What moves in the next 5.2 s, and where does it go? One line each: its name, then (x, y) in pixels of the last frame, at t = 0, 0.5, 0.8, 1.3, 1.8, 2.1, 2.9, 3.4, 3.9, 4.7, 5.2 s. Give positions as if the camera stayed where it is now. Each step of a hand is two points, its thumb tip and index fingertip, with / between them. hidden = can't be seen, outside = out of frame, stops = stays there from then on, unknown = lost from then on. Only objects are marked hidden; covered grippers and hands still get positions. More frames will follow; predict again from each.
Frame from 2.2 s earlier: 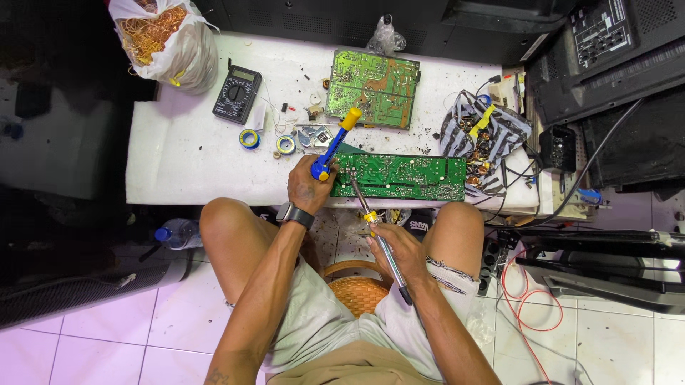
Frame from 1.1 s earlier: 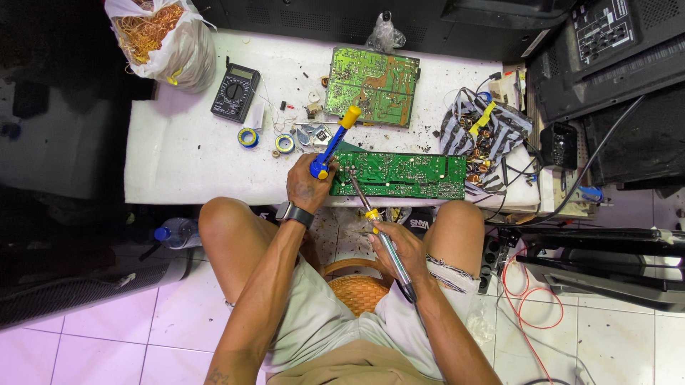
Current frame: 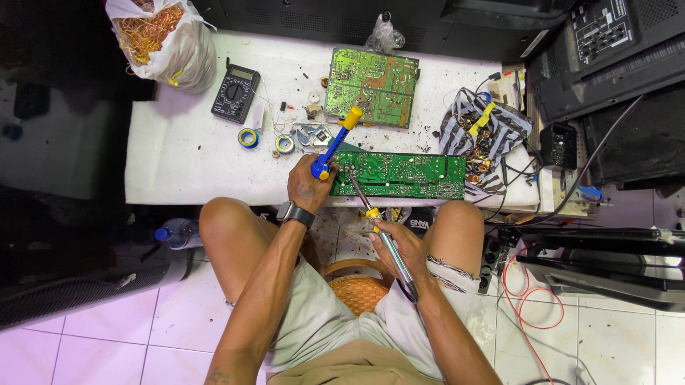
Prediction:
blue and yellow desoldering pump: (321, 167) (323, 168) (326, 169) (319, 168) (318, 167) (318, 166) (314, 166) (289, 152) (203, 164) (227, 157) (213, 168)
left hand: (334, 165)/(329, 162) (336, 167)/(330, 163) (339, 170)/(332, 166) (333, 166)/(326, 162) (337, 173)/(327, 164) (335, 171)/(329, 163) (333, 170)/(326, 160) (309, 149)/(287, 132) (231, 156)/(227, 154) (250, 158)/(251, 155) (233, 172)/(224, 156)

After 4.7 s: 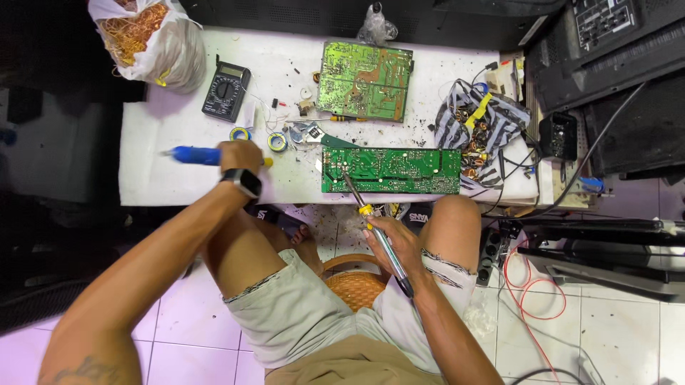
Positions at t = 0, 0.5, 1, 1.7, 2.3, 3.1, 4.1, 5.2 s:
blue and yellow desoldering pump: (219, 157) (201, 171) (284, 139) (294, 145) (330, 181) (292, 174) (325, 305) (364, 268)
soldering iron with yellow collar: (376, 228) (375, 229) (374, 227) (372, 225) (379, 225) (390, 226) (426, 293) (454, 254)
left hand: (243, 157)/(244, 154) (222, 175)/(212, 158) (301, 146)/(291, 118) (312, 156)/(300, 128) (350, 193)/(336, 165) (319, 172)/(299, 161) (353, 302)/(358, 293) (393, 273)/(426, 256)
right hand: (368, 232)/(368, 222) (368, 233)/(368, 222) (366, 232)/(366, 221) (366, 230)/(365, 219) (372, 229)/(374, 219) (383, 229)/(385, 219) (429, 309)/(430, 287) (452, 268)/(458, 249)

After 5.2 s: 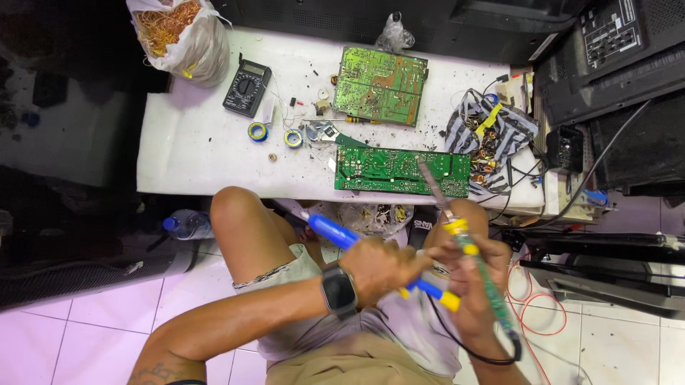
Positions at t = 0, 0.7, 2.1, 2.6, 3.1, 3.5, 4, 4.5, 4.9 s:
blue and yellow desoldering pump: (377, 260) (280, 147) stops
soldering iron with yellow collar: (468, 247) (416, 200) (395, 211) stops
left hand: (404, 266)/(438, 250) (295, 137)/(288, 135) stops
right hand: (466, 259)/(472, 243) (408, 200)/(409, 192) (384, 212)/(387, 205) stops

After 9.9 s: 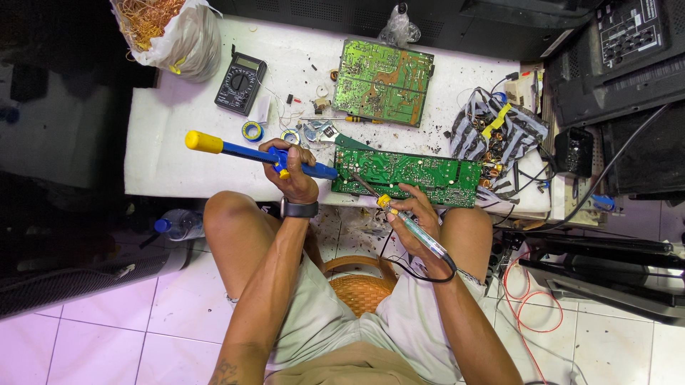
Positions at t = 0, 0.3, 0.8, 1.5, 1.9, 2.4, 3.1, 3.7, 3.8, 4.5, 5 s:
blue and yellow desoldering pump: (275, 158) (275, 158) (280, 159) (296, 162) (298, 161) (299, 162) (299, 163) (299, 162) (299, 162) (303, 162) (308, 162)
left hand: (291, 149)/(287, 147) (291, 148)/(287, 146) (295, 151)/(291, 147) (318, 170)/(301, 147) (317, 174)/(302, 146) (318, 174)/(302, 146) (320, 173)/(303, 147) (320, 172)/(303, 146) (319, 173)/(303, 146) (323, 174)/(307, 147) (326, 173)/(310, 146)

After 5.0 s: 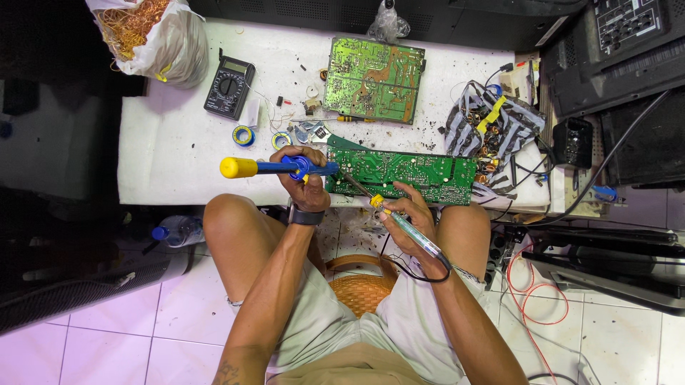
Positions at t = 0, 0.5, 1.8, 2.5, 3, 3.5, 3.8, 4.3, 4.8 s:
blue and yellow desoldering pump: (295, 168) (317, 189) (333, 280) (366, 304) (386, 270) (304, 157) (315, 156) stops
soldering iron with yellow collar: (393, 215) (409, 220) (449, 290) (438, 304) (489, 271) (420, 221) (399, 218) (391, 217) (394, 216)
left hand: (314, 178)/(297, 150) (341, 201)/(323, 174) (346, 269)/(343, 267) (417, 316)/(412, 312) (412, 271)/(415, 262) (330, 167)/(324, 153) (334, 172)/(323, 152) stops
right hand: (382, 214)/(385, 208) (397, 217)/(398, 213) (452, 302)/(454, 283) (439, 324)/(432, 297) (500, 287)/(498, 263) (409, 219)/(417, 209) (390, 216)/(394, 207) (382, 216)/(386, 208) (386, 213)/(388, 205)

